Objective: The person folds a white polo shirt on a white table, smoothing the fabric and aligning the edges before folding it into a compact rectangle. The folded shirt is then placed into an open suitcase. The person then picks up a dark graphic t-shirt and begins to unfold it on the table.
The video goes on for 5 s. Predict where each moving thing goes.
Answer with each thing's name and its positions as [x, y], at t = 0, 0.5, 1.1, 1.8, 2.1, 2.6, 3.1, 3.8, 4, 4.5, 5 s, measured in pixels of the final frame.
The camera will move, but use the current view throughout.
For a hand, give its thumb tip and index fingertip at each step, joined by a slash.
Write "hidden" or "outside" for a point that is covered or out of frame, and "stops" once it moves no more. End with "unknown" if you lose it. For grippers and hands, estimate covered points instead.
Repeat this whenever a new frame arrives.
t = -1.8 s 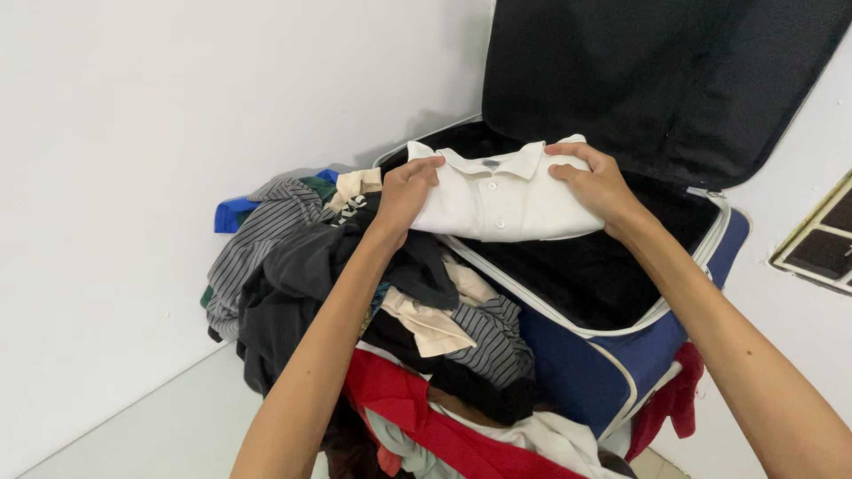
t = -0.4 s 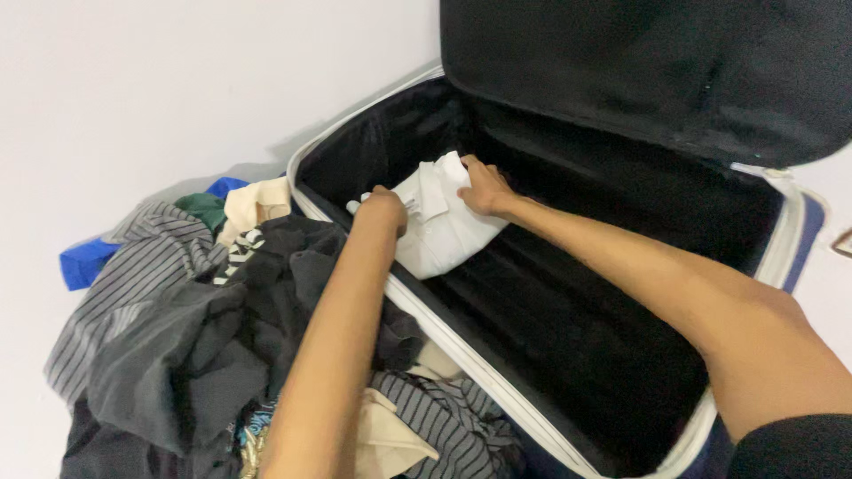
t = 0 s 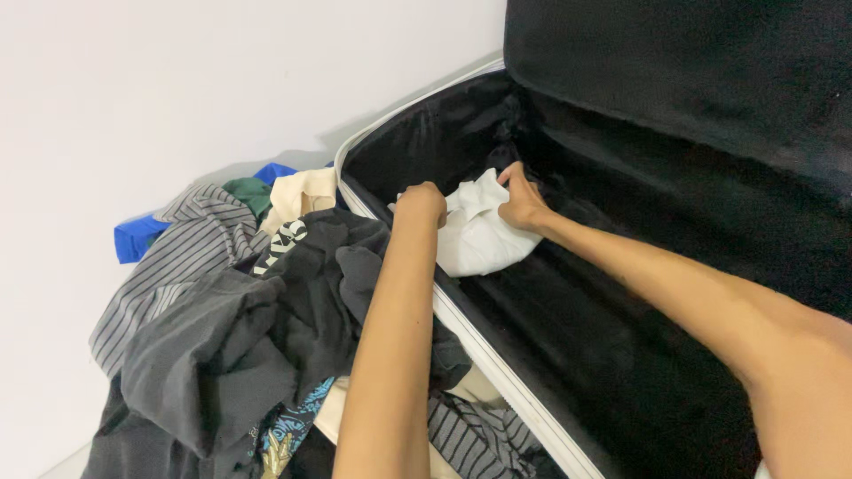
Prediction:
white polo shirt: [477, 229] [478, 224] [471, 228] [471, 227] [470, 224] [465, 221] [456, 323] stops
dark graphic t-shirt: [240, 346] [240, 346] [240, 346] [240, 346] [240, 346] [240, 346] [240, 346] [240, 346] [278, 376] [257, 363] [202, 478]
left hand: [435, 225]/[426, 205] [444, 238]/[433, 228] [447, 248]/[424, 220] [467, 243]/[442, 220] [463, 244]/[443, 227] [453, 236]/[441, 226] [484, 205]/[480, 192] [272, 305]/[258, 289] [221, 395]/[187, 325] [77, 425]/[109, 389] outside
right hand: [508, 206]/[504, 179] [512, 210]/[489, 197] [482, 227]/[479, 198] [483, 232]/[485, 204] [482, 233]/[484, 205] [462, 246]/[469, 209] [472, 232]/[473, 227] [339, 281]/[342, 260] [272, 360]/[251, 307] [244, 343]/[252, 309] outside

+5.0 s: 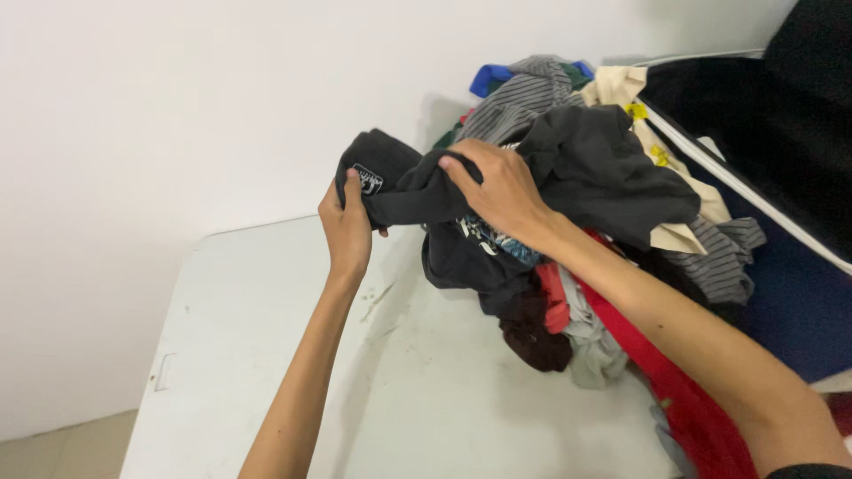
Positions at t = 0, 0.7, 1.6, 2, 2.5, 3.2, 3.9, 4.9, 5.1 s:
dark graphic t-shirt: [486, 213] [401, 291] [431, 310] [428, 309] [415, 303] [407, 284] [421, 299] [385, 313] [386, 300]
left hand: [352, 168]/[377, 182] [300, 253]/[301, 242] [350, 265]/[333, 216] [355, 246]/[352, 217] [347, 303]/[328, 273] [357, 290]/[339, 274] [353, 305]/[344, 276] [304, 298]/[273, 289] [333, 295]/[324, 299]
right hand: [445, 163]/[450, 157] [407, 302]/[408, 272] [376, 303]/[381, 262] [370, 271]/[385, 281] [387, 250]/[399, 274] [386, 236]/[394, 254] [402, 245]/[399, 262] [384, 260]/[367, 262] [404, 244]/[378, 247]

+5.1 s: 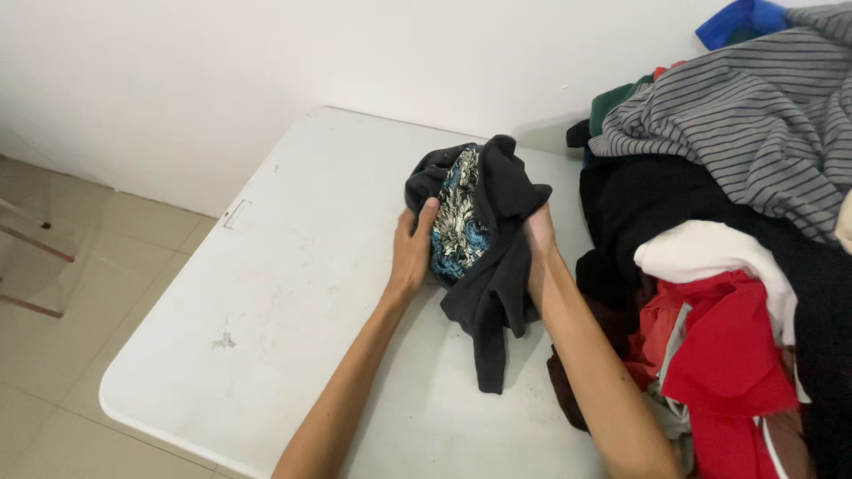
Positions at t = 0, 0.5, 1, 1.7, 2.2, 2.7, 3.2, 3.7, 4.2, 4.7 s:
dark graphic t-shirt: [479, 233] [500, 231] [481, 256] [464, 197] [494, 287] [516, 252] [506, 272] [499, 260] [478, 242] [459, 297]
left hand: [430, 204]/[417, 205] [411, 167]/[412, 169] [414, 201]/[416, 171] [435, 208]/[400, 194] [372, 219]/[364, 162] [356, 177]/[363, 163] [409, 204]/[348, 156] [424, 199]/[415, 166] [422, 202]/[431, 150] [466, 218]/[512, 204]
right hand: [530, 179]/[497, 171] [579, 193]/[568, 164] [495, 248]/[503, 217] [499, 198]/[521, 172] [534, 260]/[527, 243] [608, 141]/[600, 135] [544, 230]/[565, 189] [556, 228]/[558, 206] [539, 226]/[544, 165] [529, 255]/[527, 237]

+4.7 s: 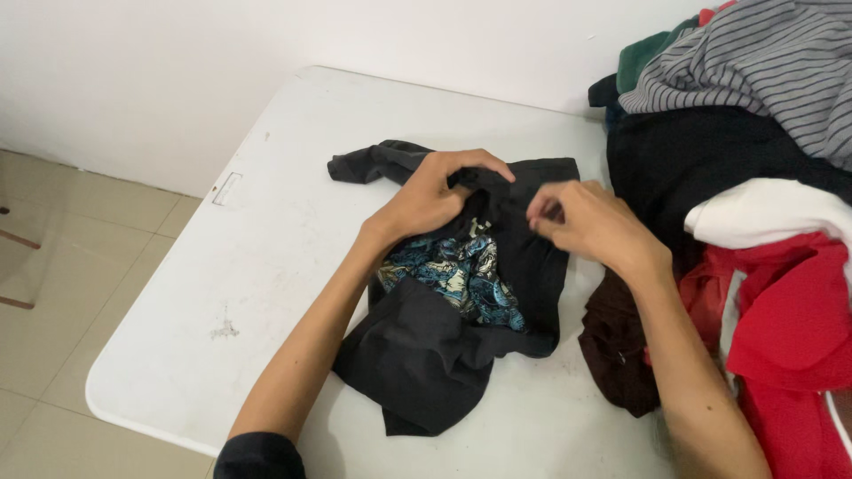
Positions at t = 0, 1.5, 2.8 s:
dark graphic t-shirt: [453, 279] [446, 219] [450, 232]
left hand: [460, 194]/[510, 178] [382, 216]/[371, 158] [371, 189]/[380, 169]
right hand: [526, 234]/[523, 217] [510, 200]/[518, 171] [545, 218]/[546, 191]

